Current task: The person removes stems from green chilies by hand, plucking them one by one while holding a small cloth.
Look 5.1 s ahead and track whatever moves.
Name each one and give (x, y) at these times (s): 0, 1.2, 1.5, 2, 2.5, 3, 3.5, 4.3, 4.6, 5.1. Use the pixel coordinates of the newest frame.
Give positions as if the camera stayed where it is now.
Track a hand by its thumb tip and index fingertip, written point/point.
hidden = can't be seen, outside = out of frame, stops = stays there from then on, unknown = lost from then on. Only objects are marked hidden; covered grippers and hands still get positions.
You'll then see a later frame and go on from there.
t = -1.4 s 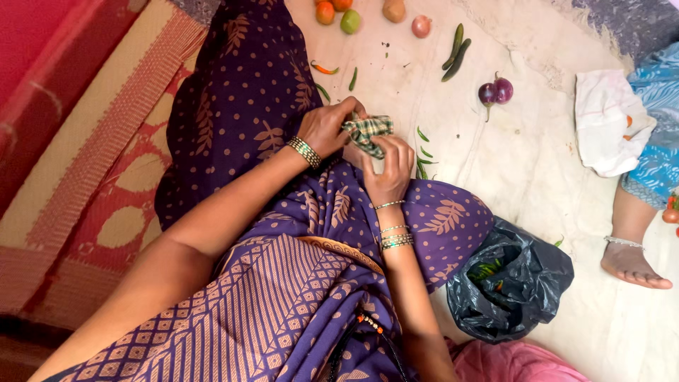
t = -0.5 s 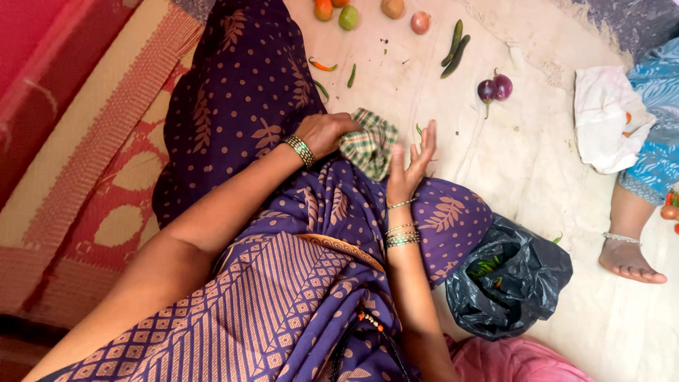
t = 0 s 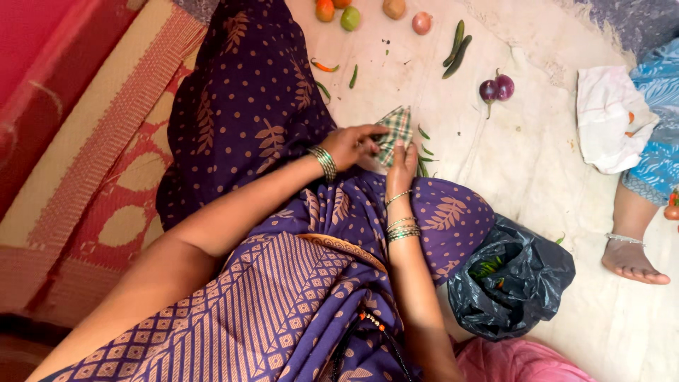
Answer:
small green checkered cloth: (393, 135) (372, 154) (366, 157) (366, 156) (373, 156) (372, 155) (377, 153) (361, 160) stops
left hand: (373, 149)/(386, 132) (353, 148)/(357, 134) (350, 148)/(356, 135) (347, 151)/(356, 134) (352, 159)/(361, 145) (353, 158)/(359, 145) (352, 155)/(357, 140) (347, 154)/(359, 142) stops
right hand: (401, 142)/(395, 142) (369, 153)/(374, 140) (364, 155)/(363, 145) (363, 157)/(362, 148) (372, 156)/(373, 145) (369, 154)/(371, 143) (372, 152)/(378, 143) (358, 161)/(359, 150) (364, 158)/(361, 146) (360, 161)/(357, 151)

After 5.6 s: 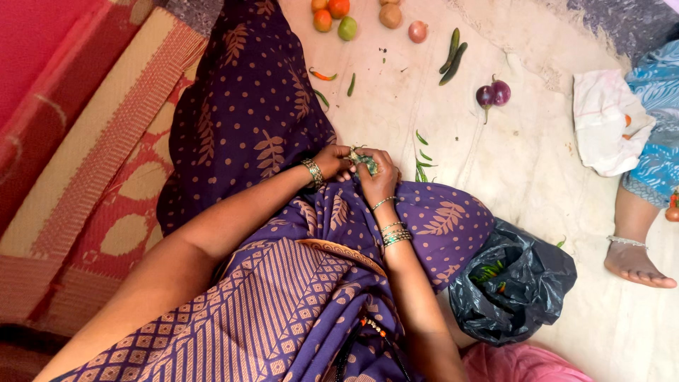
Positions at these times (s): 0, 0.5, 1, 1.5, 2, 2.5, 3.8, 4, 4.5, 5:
small green checkered cloth: (365, 162) (366, 162) (369, 161) (374, 159) (376, 160) (371, 161) (361, 163) (370, 158) (362, 161) (420, 159)
green chili: (354, 152) (356, 148) (356, 152) (357, 155) (359, 156) (355, 156) (355, 149) (354, 156) (309, 88) (309, 88)
left hand: (351, 164)/(358, 163) (350, 161)/(361, 156) (352, 160)/(358, 166) (350, 160)/(362, 159) (352, 161)/(360, 163) (348, 160)/(357, 161) (346, 155)/(355, 160) (347, 159)/(352, 165) (341, 137)/(332, 112) (348, 154)/(343, 132)
right hand: (363, 163)/(362, 153) (363, 162)/(361, 152) (367, 160)/(365, 152) (372, 157)/(371, 148) (373, 157)/(373, 148) (367, 160)/(367, 152) (358, 165)/(357, 156) (366, 158)/(367, 150) (362, 165)/(360, 150) (422, 167)/(422, 160)

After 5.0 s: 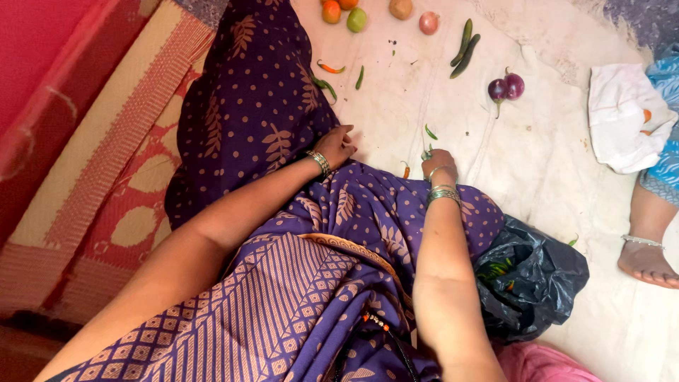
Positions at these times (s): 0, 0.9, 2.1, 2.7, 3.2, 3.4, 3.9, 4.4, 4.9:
small green checkered cloth: (426, 155) (349, 159) (371, 151) (363, 157) (365, 158) (371, 156) stops
left hand: (353, 149)/(349, 126) (355, 143)/(357, 143) (359, 155)/(369, 145) (355, 152)/(364, 143) (356, 153)/(364, 144) (355, 158)/(362, 158) stops
right hand: (429, 163)/(429, 156) (358, 165)/(349, 146) (374, 151)/(376, 136) (368, 155)/(365, 146) (365, 156)/(363, 148) (375, 154)/(372, 147) (373, 158)/(367, 152) (371, 151)/(375, 147) (368, 152)/(372, 146)

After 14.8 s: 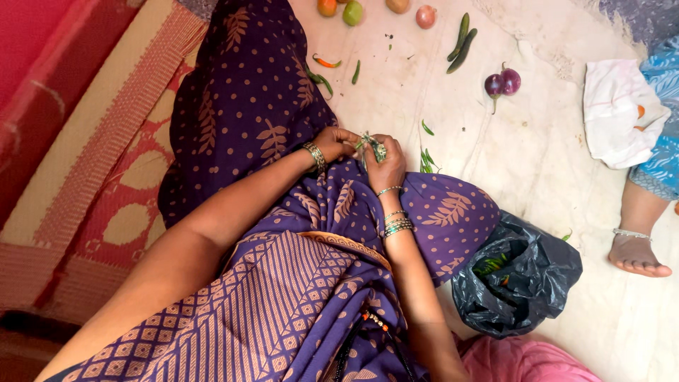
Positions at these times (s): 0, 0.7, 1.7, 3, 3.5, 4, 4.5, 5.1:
small green checkered cloth: (375, 150) (375, 149) (374, 148) (367, 153) (367, 153) (374, 151) (427, 154) (365, 151)
green chili: (359, 144) (359, 145) (358, 148) (355, 147) (355, 147) (357, 143) (329, 97) (329, 97)
left hand: (354, 152)/(361, 144) (352, 150)/(363, 145) (352, 152)/(362, 152) (352, 153)/(350, 160) (353, 154)/(353, 160) (354, 146)/(359, 152) (351, 145)/(352, 127) (355, 127)/(362, 134)
right hand: (366, 145)/(374, 140) (368, 143)/(377, 140) (367, 143)/(376, 140) (362, 149)/(368, 145) (356, 154)/(361, 148) (365, 147)/(373, 146) (427, 165)/(427, 163) (379, 157)/(367, 138)

